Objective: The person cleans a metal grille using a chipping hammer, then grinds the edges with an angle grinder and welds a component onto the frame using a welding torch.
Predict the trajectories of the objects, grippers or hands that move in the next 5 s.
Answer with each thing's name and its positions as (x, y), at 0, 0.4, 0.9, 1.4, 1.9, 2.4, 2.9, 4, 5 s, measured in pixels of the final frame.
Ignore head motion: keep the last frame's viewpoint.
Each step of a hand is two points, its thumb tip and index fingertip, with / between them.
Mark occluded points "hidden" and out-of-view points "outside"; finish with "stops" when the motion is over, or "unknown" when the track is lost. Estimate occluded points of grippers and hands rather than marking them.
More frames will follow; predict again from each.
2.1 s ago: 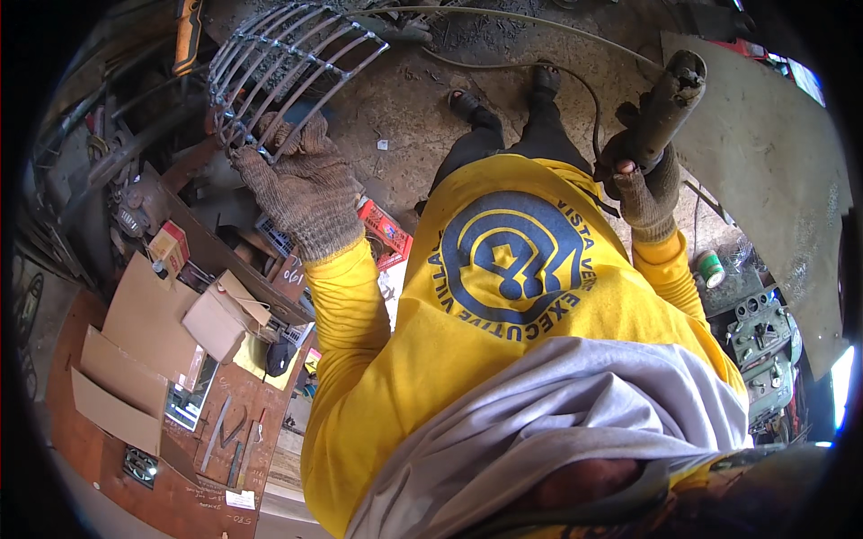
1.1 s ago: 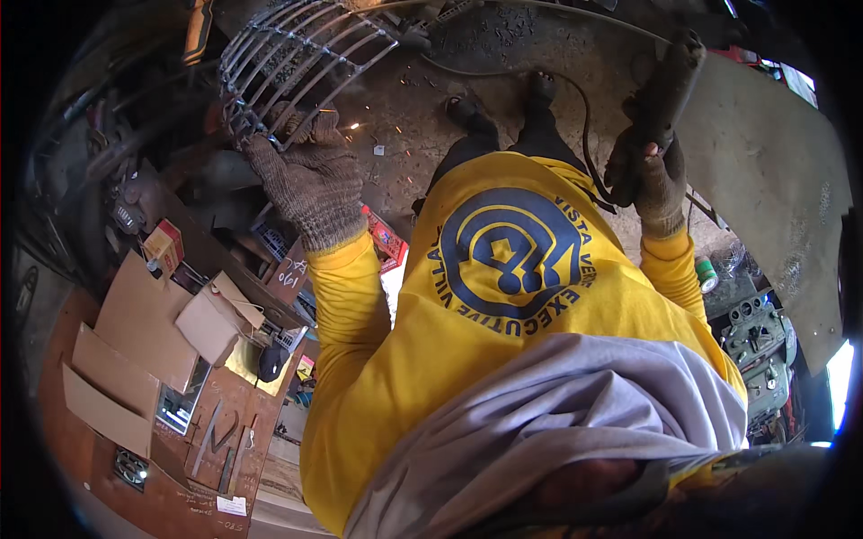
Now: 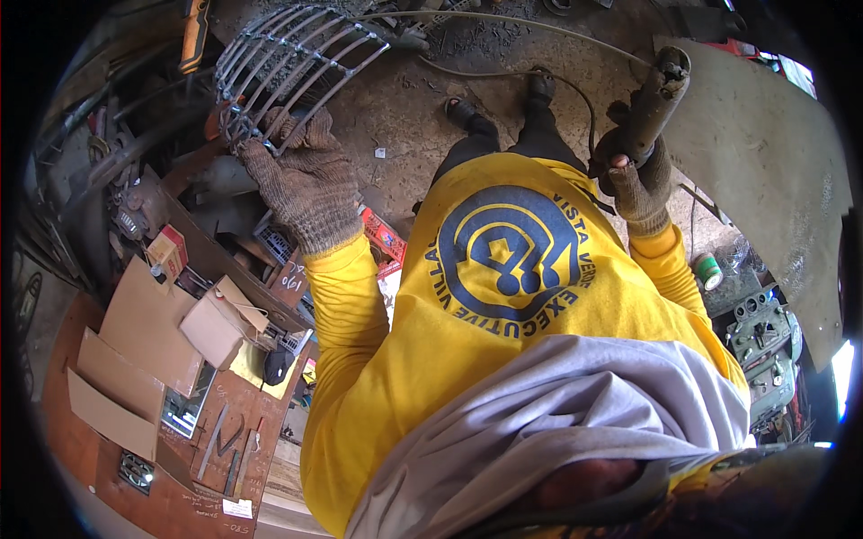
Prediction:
curved metal wire grille: (290, 69) (291, 69) (292, 69) (290, 70) (286, 73) (294, 96) outside outside outside
welding electrode holder with rod: (651, 108) (650, 104) (651, 103) (651, 103) (642, 151) (725, 126) (734, 114) (599, 229) (534, 279)
left hand: (245, 144)/(260, 106) (245, 145)/(259, 107) (245, 142)/(268, 106) (244, 144)/(263, 110) (250, 143)/(272, 110) (271, 186)/(260, 153) (258, 16)/outside unknown
right hand: (614, 155)/(617, 113) (613, 153)/(615, 111) (615, 150)/(616, 109) (616, 152)/(615, 107) (607, 168)/(619, 120) (688, 158)/(686, 106) (693, 133)/(692, 88) (595, 214)/(619, 189) (518, 261)/(540, 234)

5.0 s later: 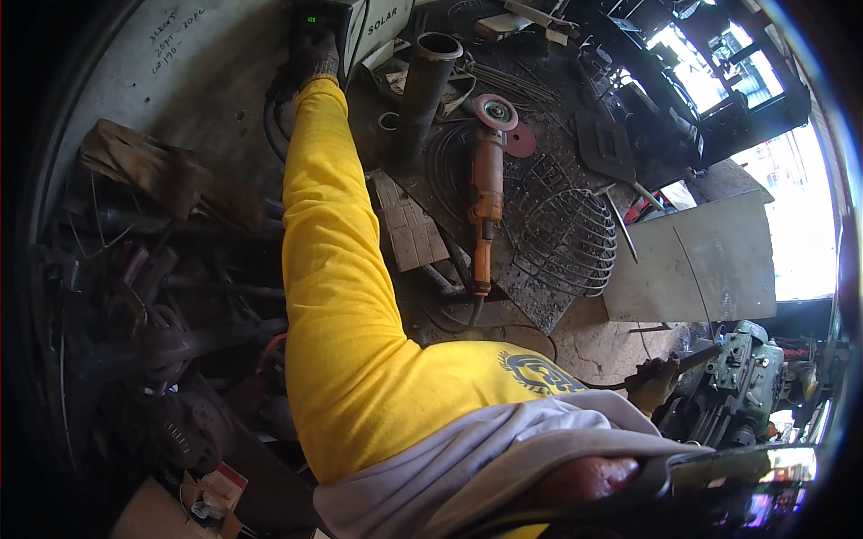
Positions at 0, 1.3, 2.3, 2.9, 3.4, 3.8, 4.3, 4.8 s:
curved metal wire grille: (565, 241) (565, 241) (565, 241) (565, 241) (580, 250) (592, 295) (550, 323) (559, 321)
welding electrode holder with rod: (678, 367) (669, 372) (660, 378) (685, 323) (693, 308) (687, 310) (672, 318) (672, 299)
left hand: (333, 25)/(316, 26) (334, 25)/(317, 28) (330, 53)/(318, 54) (544, 292)/(546, 281) (560, 259)/(570, 237) (551, 332)/(581, 318) (521, 360)/(522, 345) (537, 354)/(539, 337)
right hand: (674, 363)/(668, 357) (669, 371)/(659, 366) (668, 369)/(656, 365) (684, 327)/(680, 313) (689, 317)/(680, 303) (684, 320)/(675, 304) (664, 339)/(660, 320) (665, 319)/(667, 303)

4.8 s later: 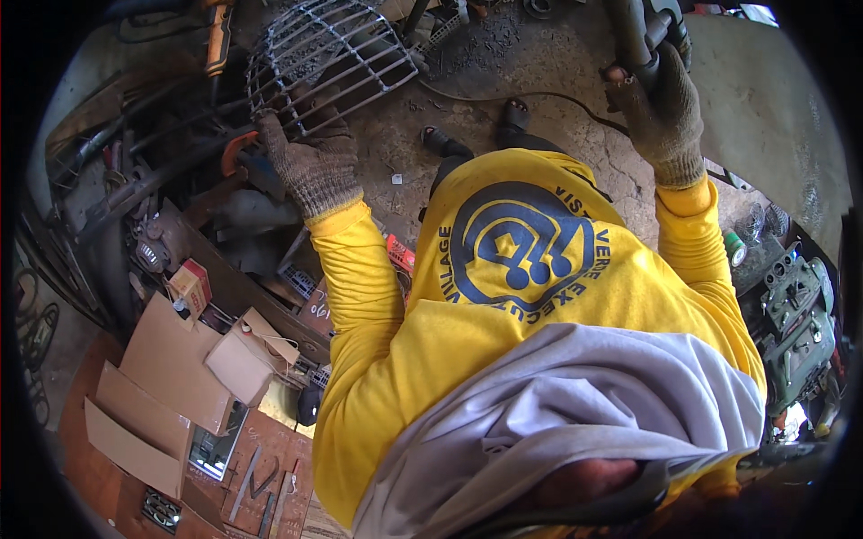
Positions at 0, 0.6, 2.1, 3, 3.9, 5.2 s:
welding electrode holder with rod: (638, 34) (654, 33) (640, 145) (636, 159) (635, 160) (644, 157)
left hand: (261, 117)/(281, 93) (280, 120)/(316, 94) (262, 132)/(281, 109) (249, 116)/(269, 94) (250, 122)/(273, 92) (264, 104)/(288, 88)
right hand: (617, 71)/(630, 43) (627, 66)/(634, 39) (602, 174)/(603, 145) (595, 187)/(601, 157) (592, 188)/(600, 156) (594, 179)/(604, 152)

